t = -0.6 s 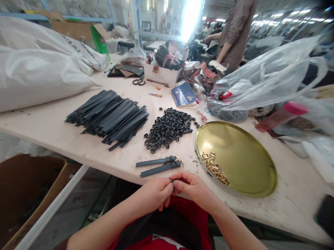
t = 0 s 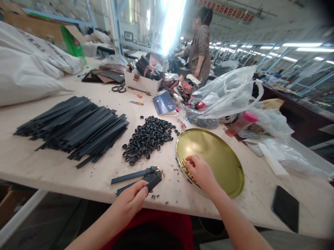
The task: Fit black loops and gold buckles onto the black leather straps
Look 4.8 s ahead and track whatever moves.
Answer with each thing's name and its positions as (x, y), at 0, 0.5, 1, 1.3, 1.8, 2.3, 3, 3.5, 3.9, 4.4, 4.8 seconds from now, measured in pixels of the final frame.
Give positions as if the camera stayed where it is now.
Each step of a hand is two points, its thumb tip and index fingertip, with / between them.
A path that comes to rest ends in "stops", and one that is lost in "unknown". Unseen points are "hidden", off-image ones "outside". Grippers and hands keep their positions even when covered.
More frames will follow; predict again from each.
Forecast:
black leather strap: (148, 187) (155, 200) (147, 198) (142, 197) (138, 188) (142, 209) (139, 212) (137, 202) (134, 179) (136, 181) (137, 200)
gold buckle: (185, 162) (187, 163) (154, 183) (156, 187) (151, 188) (138, 209) (144, 209) (141, 198) (134, 179) (137, 184) (139, 189)
black loop: hidden hidden hidden hidden hidden hidden hidden hidden (157, 148) (154, 169) (151, 185)
left hand: (150, 188)/(152, 194) (158, 196)/(156, 204) unknown
right hand: (183, 164)/(182, 164) (187, 162)/(189, 165) (157, 183)/(156, 187) (155, 190)/(156, 185) (155, 188)/(155, 182) (148, 202)/(149, 201) (149, 203)/(148, 204) (148, 199)/(150, 200) (157, 149)/(157, 149) (153, 172)/(156, 171) (152, 185)/(154, 184)

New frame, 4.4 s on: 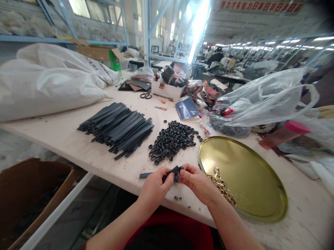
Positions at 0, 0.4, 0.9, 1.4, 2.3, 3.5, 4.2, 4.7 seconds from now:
black leather strap: (168, 176) (170, 188) (168, 190) (165, 191) (172, 216) (157, 179) (162, 176) (162, 176)
gold buckle: (167, 180) (169, 183) (173, 187) (174, 188) (190, 213) hidden (185, 176) (185, 176)
black loop: (181, 169) (179, 183) (178, 188) (172, 189) (178, 216) hidden hidden hidden
black loop: hidden hidden hidden hidden hidden hidden (176, 151) (188, 158)
left hand: (172, 174)/(173, 179) (174, 188)/(174, 196) (172, 190)/(173, 182) (174, 191)/(171, 190) (178, 224)/(177, 227) (134, 139)/(134, 139) (159, 192)/(166, 179) (168, 181)/(170, 180)
right hand: (181, 171)/(182, 171) (181, 182)/(182, 183) (186, 181)/(177, 185) (177, 185)/(178, 193) (182, 213)/(181, 214) (172, 170)/(170, 167) (177, 153)/(176, 152) (187, 160)/(185, 157)

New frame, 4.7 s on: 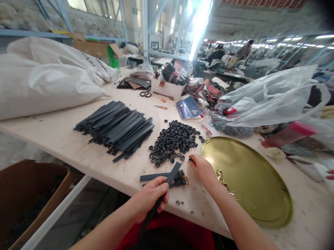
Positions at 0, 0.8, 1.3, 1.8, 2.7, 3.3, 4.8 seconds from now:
black leather strap: (160, 198) (186, 188) (186, 185) (186, 200) (184, 205) (172, 177) (182, 204)
black loop: (190, 160) (198, 182) (204, 185) (197, 196) (187, 200) hidden hidden
left hand: (170, 186)/(172, 185) (187, 193)/(183, 200) (192, 195)/(184, 199) (188, 206)/(183, 213) (186, 208)/(185, 192) (175, 179)/(173, 186) (197, 188)/(192, 197)
right hand: (190, 162)/(187, 159) (201, 183)/(196, 176) (207, 187)/(203, 185) (195, 204)/(191, 193) (188, 203)/(187, 197) (199, 158)/(197, 160) (201, 185)/(202, 189)

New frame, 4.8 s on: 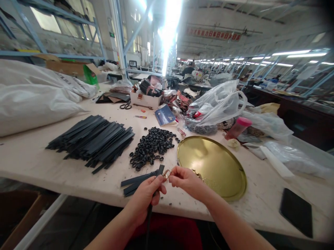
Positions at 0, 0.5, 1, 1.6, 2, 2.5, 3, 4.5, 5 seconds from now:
black leather strap: (153, 192) (152, 185) (153, 191) (151, 199) (155, 198) (150, 195) (146, 178) (147, 188) (148, 196)
gold buckle: (166, 174) (163, 185) (157, 188) (151, 198) (154, 198) (153, 191) (144, 178) hidden (153, 194)
black loop: hidden hidden hidden hidden hidden hidden (162, 158) (158, 181) (157, 191)
left hand: (164, 177)/(163, 185) (162, 184)/(159, 189) (155, 193)/(160, 198) (158, 199)/(157, 208) (158, 197)/(157, 205) (160, 195)/(153, 202) (151, 174)/(150, 179) (149, 187)/(148, 194) (152, 195)/(157, 191)
right hand: (171, 175)/(173, 179) (162, 190)/(162, 185) (159, 186)/(158, 183) (159, 192)/(158, 199) (162, 190)/(161, 199) (156, 193)/(159, 198) (162, 159)/(161, 158) (159, 182)/(158, 178) (158, 187)/(157, 186)

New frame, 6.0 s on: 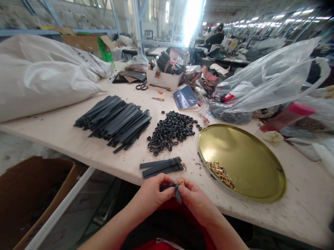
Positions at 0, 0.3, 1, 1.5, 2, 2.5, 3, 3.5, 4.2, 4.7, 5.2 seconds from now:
black leather strap: (165, 187) (168, 185) (175, 195) (174, 196) (170, 190) (152, 218) (167, 184) (152, 165) stops
gold buckle: (180, 184) (186, 178) (189, 196) (189, 197) (188, 184) (187, 190) (180, 184) hidden hidden hidden hidden
black loop: (176, 187) (176, 184) (177, 196) (177, 197) (176, 187) (175, 195) hidden hidden hidden hidden hidden
black leather strap: hidden hidden hidden hidden hidden hidden hidden hidden (166, 185) (158, 182) (152, 179)
left hand: (175, 188)/(174, 186) (174, 188)/(172, 186) (181, 201)/(179, 199) (177, 199)/(175, 212) (174, 191)/(171, 203) (177, 194)/(173, 206) (172, 186)/(171, 194) (141, 133)/(141, 132) (167, 172)/(170, 172) (163, 161)/(162, 162) (159, 166)/(163, 162)
right hand: (178, 187)/(179, 191) (179, 176)/(184, 181) (179, 192)/(178, 197) (180, 194)/(175, 190) (179, 180)/(174, 177) (178, 185)/(171, 184) (172, 178)/(166, 175) (168, 160)/(165, 158) (169, 168)/(170, 177) (177, 145)/(176, 147) (178, 147)/(179, 147)

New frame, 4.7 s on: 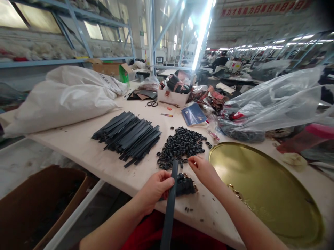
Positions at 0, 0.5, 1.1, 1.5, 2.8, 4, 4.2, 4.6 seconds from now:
black leather strap: (171, 203) (164, 199) (182, 190) (181, 204) (181, 194) (185, 207) (183, 223) (177, 227)
black loop: hidden (188, 164) (195, 189) (194, 199) (179, 195) hidden hidden hidden
gold buckle: hidden hidden hidden hidden hidden (205, 215) (203, 234) (195, 249)
left hand: (176, 180)/(174, 181) (171, 185)/(175, 181) (176, 198)/(185, 184) (186, 206)/(187, 207) (182, 197)/(185, 192) (203, 210)/(198, 213) (199, 226)/(195, 226) (190, 236)/(185, 235)
right hand: (189, 163)/(187, 165) (189, 165)/(190, 165) (199, 188)/(196, 185) (196, 196)/(195, 196) (187, 200)/(184, 195) (207, 222)/(201, 206) (206, 241)/(197, 222) outside/(188, 226)

